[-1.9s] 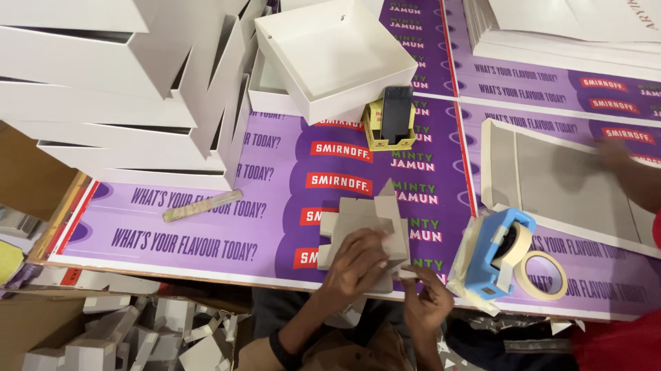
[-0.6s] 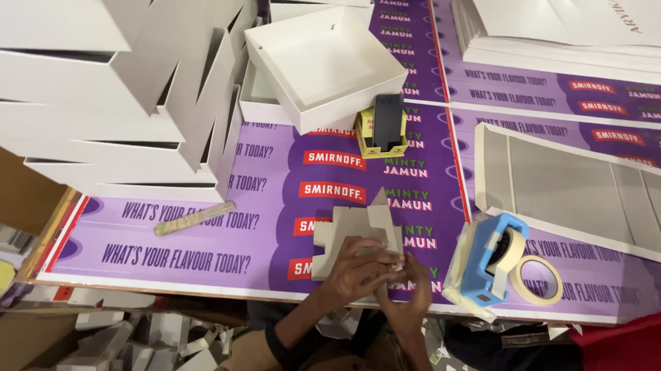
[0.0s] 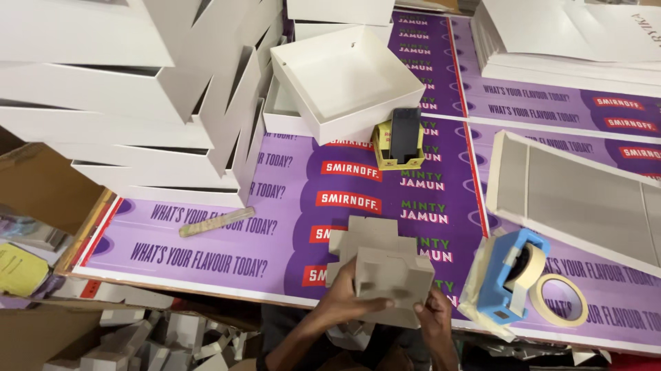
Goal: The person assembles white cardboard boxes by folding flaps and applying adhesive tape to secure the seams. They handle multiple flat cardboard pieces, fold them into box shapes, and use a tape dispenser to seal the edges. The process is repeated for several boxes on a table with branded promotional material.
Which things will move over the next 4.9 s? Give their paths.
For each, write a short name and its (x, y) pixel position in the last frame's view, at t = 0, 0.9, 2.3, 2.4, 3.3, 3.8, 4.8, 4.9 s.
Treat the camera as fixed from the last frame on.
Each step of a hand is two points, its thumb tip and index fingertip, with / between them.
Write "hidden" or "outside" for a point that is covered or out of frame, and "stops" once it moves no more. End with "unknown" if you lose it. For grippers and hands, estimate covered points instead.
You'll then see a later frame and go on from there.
small grey cardboard box: (393, 283) (381, 247) stops
left hand: (387, 305)/(384, 264) (385, 271)/(391, 252) (384, 268)/(389, 259) (386, 269)/(389, 258) (389, 267)/(391, 256) (387, 278)/(388, 261) stops
right hand: (410, 304)/(409, 281) (401, 275)/(395, 261) (520, 300)/(514, 303) (517, 301)/(513, 307) (515, 322)/(565, 322) (417, 310)/(438, 294) (391, 280)/(432, 248) (391, 280)/(423, 247)

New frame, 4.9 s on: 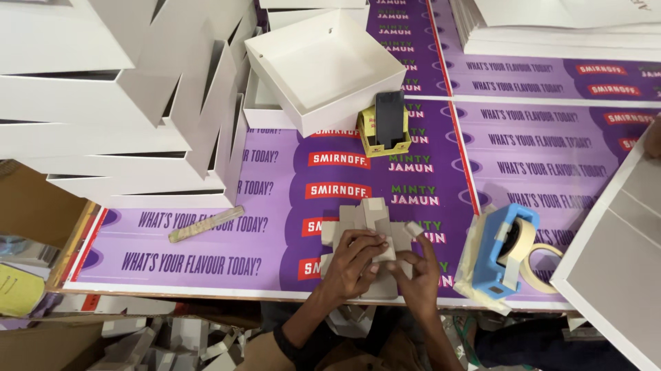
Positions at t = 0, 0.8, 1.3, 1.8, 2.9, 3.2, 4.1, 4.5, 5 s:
small grey cardboard box: hidden hidden hidden hidden hidden hidden (366, 243) (368, 242) (367, 259)
short strip of masking tape: (414, 229) (398, 252) (409, 266) (382, 270) hidden hidden hidden hidden hidden
left hand: (379, 262)/(384, 246) (362, 268)/(361, 251) (374, 265)/(372, 259) (376, 291)/(381, 263) (384, 287)/(384, 263) (385, 275)/(385, 262) (337, 270)/(328, 244) (335, 272)/(328, 248) (349, 259)/(313, 226)
right hand: (387, 267)/(416, 231) (379, 267)/(397, 235) (403, 265)/(404, 257) (383, 271)/(413, 239) (386, 277)/(403, 250) (385, 278)/(416, 251) (337, 300)/(354, 263) (395, 258)/(421, 238) (414, 267)/(409, 255)

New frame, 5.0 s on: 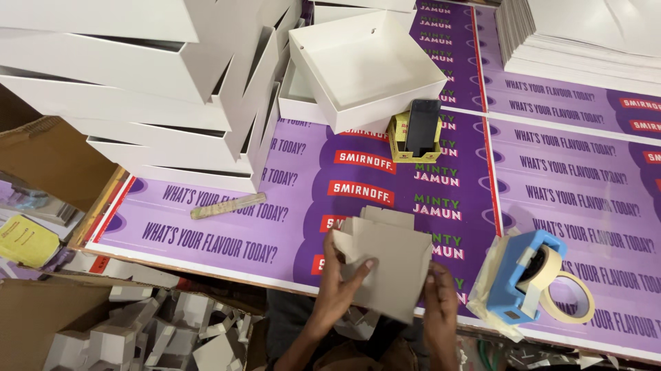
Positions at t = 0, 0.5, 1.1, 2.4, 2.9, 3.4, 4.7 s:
small grey cardboard box: (386, 266) (365, 269) (399, 261) (401, 231) stops
left hand: (370, 264)/(336, 226) (338, 260)/(335, 249) (385, 267)/(362, 220) (407, 269)/(411, 260) (403, 264)/(408, 256) stops
right hand: (431, 281)/(427, 268) (418, 310)/(404, 288) (410, 294)/(408, 279) (435, 283)/(444, 271) (534, 298)/(529, 298) (514, 323)/(520, 332) (522, 339)/(558, 324)

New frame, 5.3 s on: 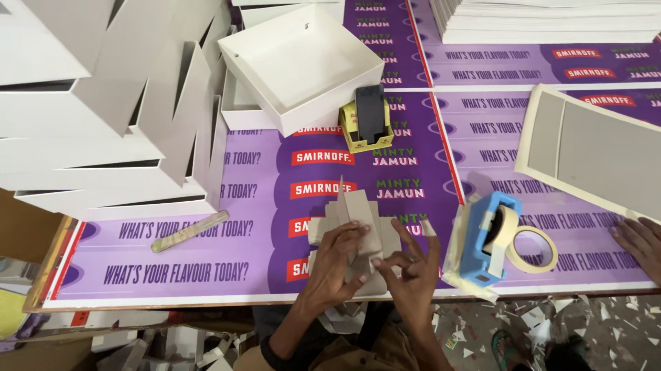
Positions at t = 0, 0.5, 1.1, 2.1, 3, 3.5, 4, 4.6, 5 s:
small grey cardboard box: (357, 225) (356, 226) (339, 222) (347, 233) (349, 240) (355, 236) (356, 232) (356, 228) (372, 288)
short strip of masking tape: (428, 228) (405, 230) hidden hidden hidden hidden hidden hidden hidden
left hand: (372, 271)/(364, 237) (371, 263)/(365, 234) (355, 254)/(345, 240) (339, 242)/(331, 232) (346, 233)/(344, 220) (347, 276)/(353, 255) (358, 266)/(360, 250) (363, 272)/(377, 263) (356, 294)/(349, 259)
right hand: (376, 262)/(423, 223) (371, 257)/(401, 228) (351, 265)/(373, 223) (354, 277)/(383, 250) (371, 288)/(365, 285) (369, 272)/(388, 245) (367, 265)/(386, 236) (360, 275)/(379, 244) (400, 291)/(399, 275)

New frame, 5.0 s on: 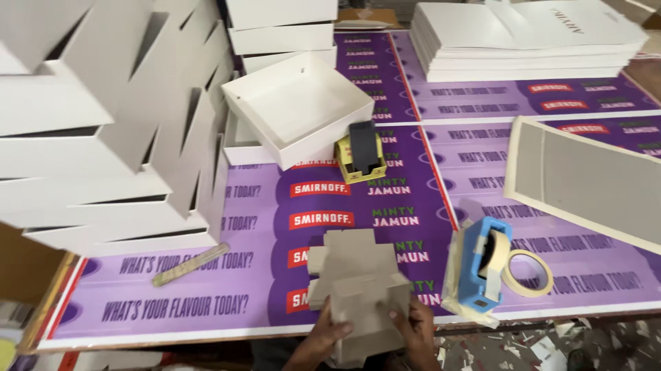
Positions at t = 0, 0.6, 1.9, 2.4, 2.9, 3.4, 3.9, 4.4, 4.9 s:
small grey cardboard box: (369, 314) (365, 298) (353, 258) (354, 258) (358, 261) (354, 254) (350, 250) (349, 249) (344, 250)
left hand: (352, 321)/(344, 285) (360, 294)/(360, 263) (360, 287)/(361, 267) (358, 288)/(366, 270) (366, 293)/(372, 276) (360, 287)/(369, 272) (365, 276)/(370, 261) (376, 274)/(373, 269) (369, 275)/(355, 259)
right hand: (396, 316)/(394, 299) (384, 291)/(386, 272) (373, 287)/(372, 279) (370, 290)/(372, 279) (396, 297)/(403, 281) (499, 279)/(497, 271) (490, 276)/(490, 281) (477, 298)/(474, 305) (469, 307)/(481, 306)

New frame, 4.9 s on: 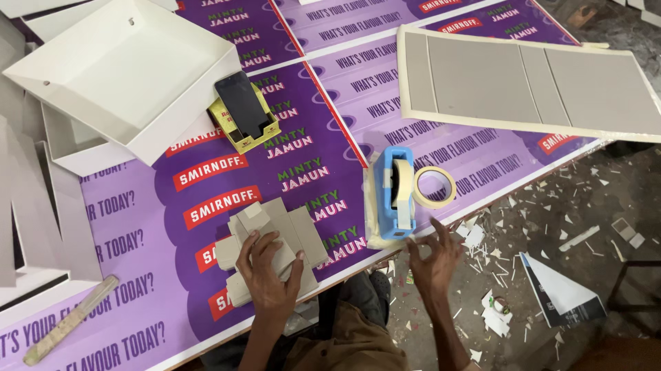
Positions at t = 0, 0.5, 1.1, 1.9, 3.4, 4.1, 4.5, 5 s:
small grey cardboard box: (264, 238) (272, 241) (275, 239) (276, 242) (250, 258) (265, 249) stops
short strip of masking tape: hidden hidden hidden (331, 213) hidden (300, 246) (298, 269) (290, 278)
left hand: (300, 255)/(280, 243) (289, 263)/(288, 250) (289, 264)/(290, 246) (301, 286)/(294, 263) (275, 281)/(249, 280) (277, 284)/(265, 273) (272, 281)/(269, 272) (285, 298)/(268, 275)
right hand: (407, 245)/(417, 240) (414, 216)/(445, 192) (429, 257)/(449, 226) (303, 260)/(334, 207) (286, 284)/(294, 246) (292, 277)/(299, 240) (304, 272)/(302, 255) (288, 279)/(301, 235)

